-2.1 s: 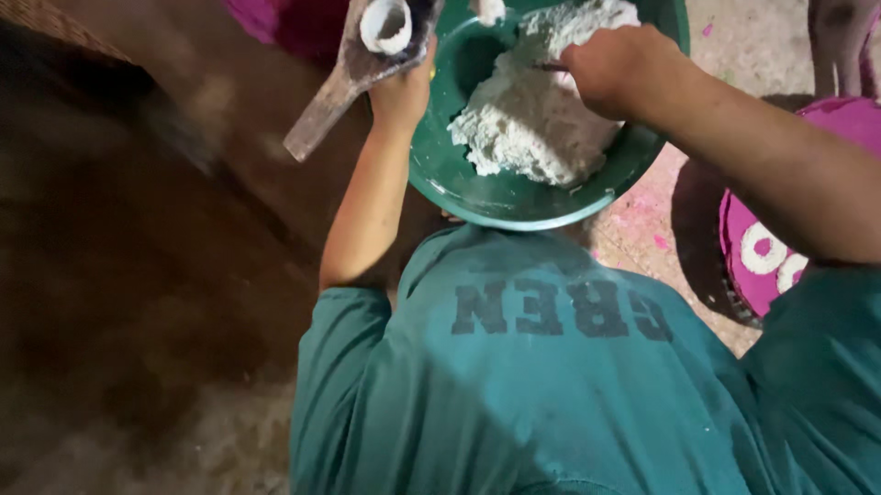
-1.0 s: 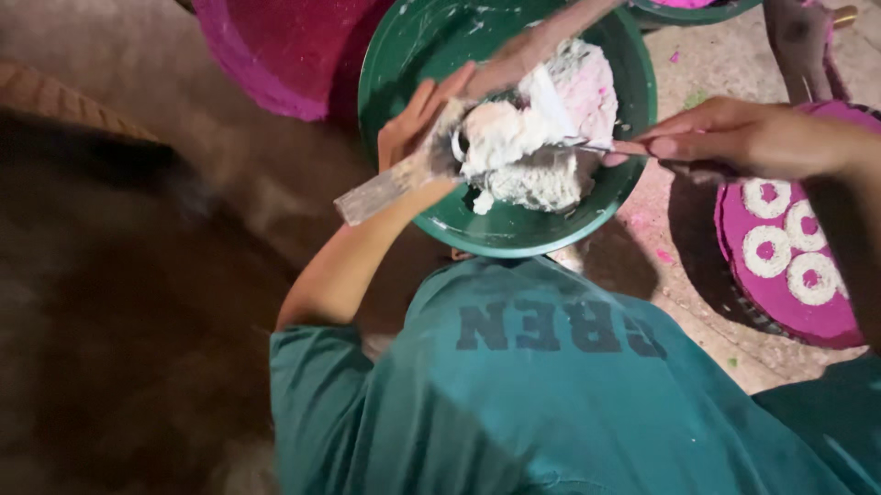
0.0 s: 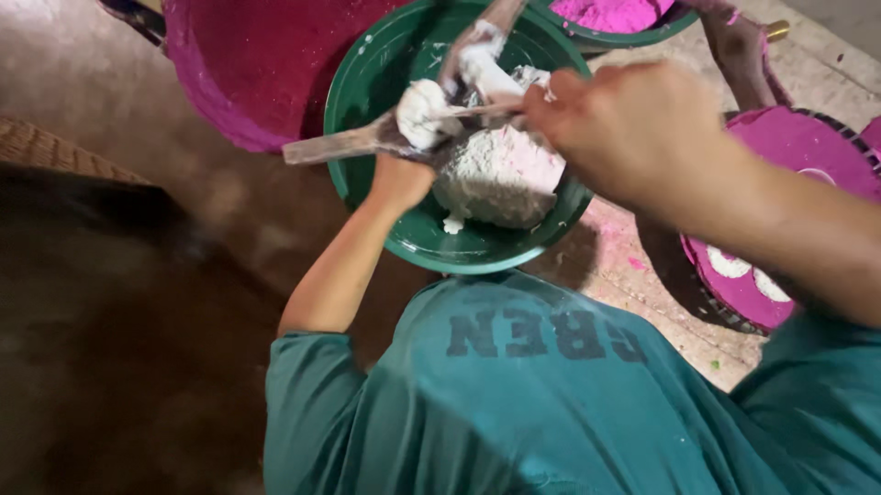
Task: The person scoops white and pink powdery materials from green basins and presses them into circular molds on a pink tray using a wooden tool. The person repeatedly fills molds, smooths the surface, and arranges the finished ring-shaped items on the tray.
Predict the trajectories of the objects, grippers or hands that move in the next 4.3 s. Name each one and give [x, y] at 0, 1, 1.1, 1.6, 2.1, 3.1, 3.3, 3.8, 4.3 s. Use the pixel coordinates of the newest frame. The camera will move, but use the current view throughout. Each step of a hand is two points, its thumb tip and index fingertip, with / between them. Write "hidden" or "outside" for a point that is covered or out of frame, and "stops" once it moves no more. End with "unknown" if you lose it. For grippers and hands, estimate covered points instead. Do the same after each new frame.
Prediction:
wooden press for white dough: [413, 127] [403, 127] [420, 135] [405, 117] [387, 82] [639, 213] [700, 269] [831, 328] outside
wooden-handled knife for white dough: [489, 110] [506, 129] [505, 92] [483, 121] [478, 143] [516, 135] stops
round pink tray: [785, 220] [785, 220] [785, 220] [785, 220] [785, 220] [785, 220] [785, 220] [785, 220] [780, 244]
left hand: [450, 149]/[441, 113] [437, 121]/[423, 67] [431, 124]/[414, 62] [434, 120]/[416, 74] [418, 67]/[404, 21] [632, 251]/[649, 212] [644, 280]/[671, 251] [776, 354]/[815, 337] [748, 143]/[752, 127]
right hand: [570, 120]/[547, 101] [616, 152]/[595, 126] [649, 135]/[628, 119] [547, 145]/[533, 117] [530, 173]/[514, 139] outside/[855, 90] [821, 347]/outside outside [875, 471]/outside

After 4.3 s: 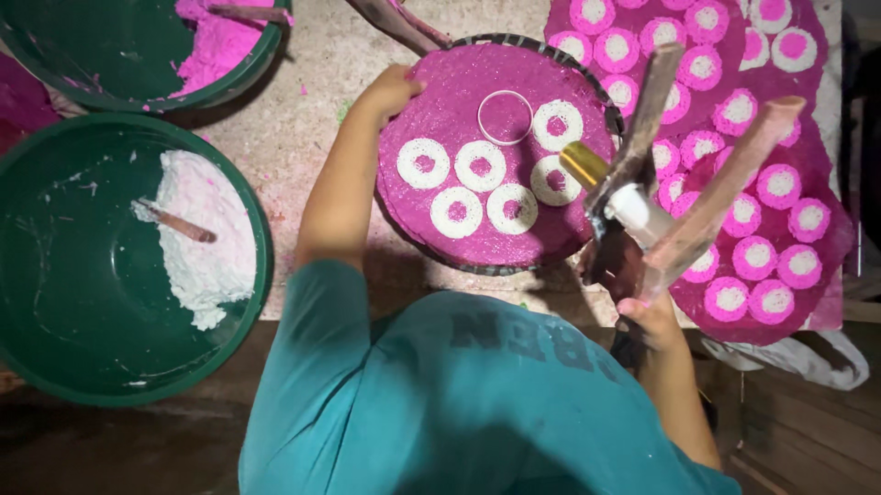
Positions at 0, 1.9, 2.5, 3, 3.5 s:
wooden press for white dough: [640, 206] [509, 169] [510, 148] [543, 178] [622, 211]
thin ring mold: [505, 117] [505, 117] [505, 117] [505, 117] [468, 182]
round pink tray: [496, 154] [485, 192] stops
left hand: [427, 82]/[425, 66] [391, 90]/[426, 106] unknown
right hand: [625, 308]/[624, 237] [557, 182]/[548, 208] [547, 168]/[554, 202] [596, 198]/[584, 241] [674, 271]/[599, 256]

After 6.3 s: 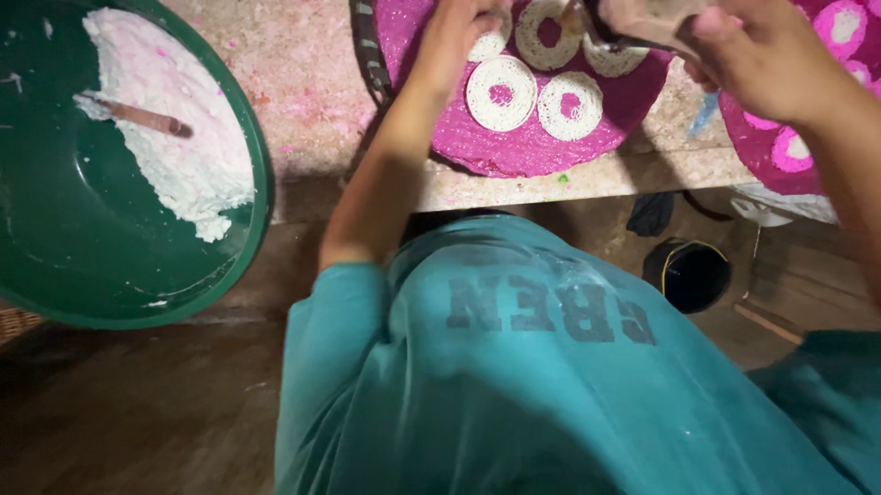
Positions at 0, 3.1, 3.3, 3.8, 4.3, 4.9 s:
wooden press for white dough: [640, 21] [508, 9] [539, 3] outside outside outside
thin ring mold: hidden [431, 80] [436, 85] [350, 124] [353, 162] hidden
right hand: [701, 19]/[685, 54] [543, 7]/[550, 11] [575, 6]/[578, 46] outside outside outside

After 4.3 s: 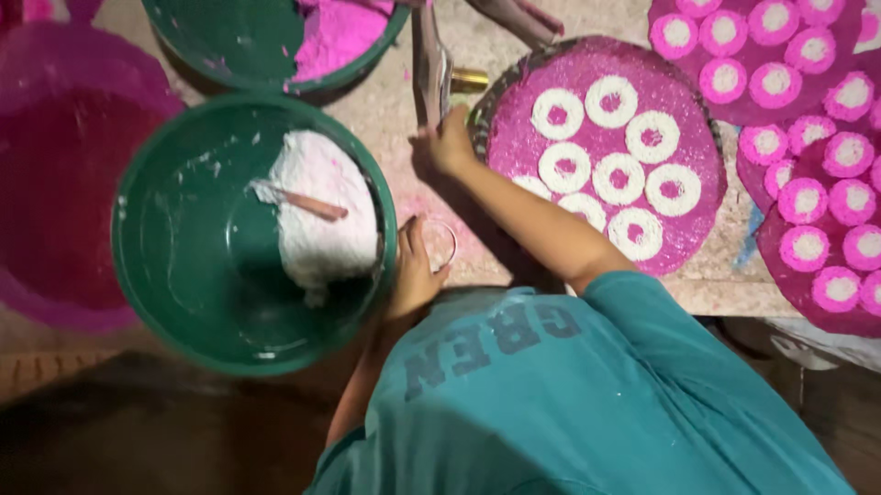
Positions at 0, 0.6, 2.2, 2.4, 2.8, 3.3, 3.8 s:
wooden press for white dough: [435, 71] [403, 107] stops
wooden press for pink dough: [520, 19] outside [49, 302] outside outside [25, 56] outside
wooden-handled knife for pink dough: hidden [384, 6] [384, 6] [384, 6] [178, 1] [182, 69] [174, 29]
thin ring mold: [432, 243] hidden [338, 265] stops
left hand: [449, 265]/[418, 213] [432, 250]/[431, 218] [78, 317]/[134, 315] outside/[33, 147] [16, 38]/[35, 39] [60, 36]/[80, 50] [4, 37]/outside
right hand: [427, 123]/[446, 110] [495, 12]/outside outside outside [214, 6]/[207, 2] [215, 77]/[203, 70] [221, 34]/[201, 19]

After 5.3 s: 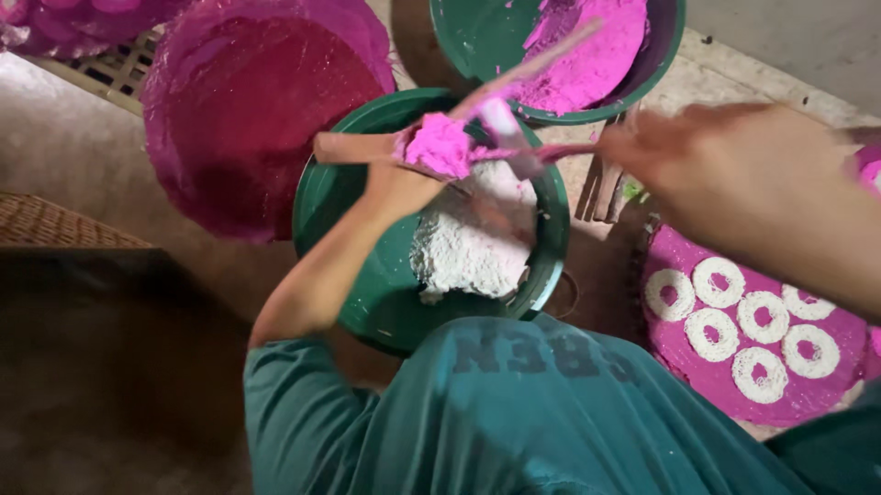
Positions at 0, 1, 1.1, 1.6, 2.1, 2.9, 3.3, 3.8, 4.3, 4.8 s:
wooden press for pink dough: [420, 148] [413, 161] [392, 147] [386, 143] [383, 148] [410, 61] [448, 61] [382, 7] [649, 201] [700, 319]
wooden-handled knife for pink dough: [537, 153] [501, 159] [512, 138] [512, 130] [506, 137] [487, 85] [521, 95] [626, 70] [626, 66] hidden
left hand: [468, 165]/[462, 135] [452, 176]/[446, 148] [440, 155]/[431, 134] [424, 138]/[423, 110] [427, 132]/[435, 106] [433, 49]/[424, 7] [450, 39]/outside [442, 32]/[440, 32] [614, 240]/[645, 229] [689, 332]/[712, 308]
right hand: [639, 167]/[606, 139] [559, 182]/[537, 149] [628, 182]/[602, 151] [595, 193]/[586, 147] [623, 174]/[609, 144] [523, 151]/[514, 88] [556, 135]/[550, 89] [601, 112]/[602, 68] [692, 140]/[709, 89] [739, 384]/[801, 365]

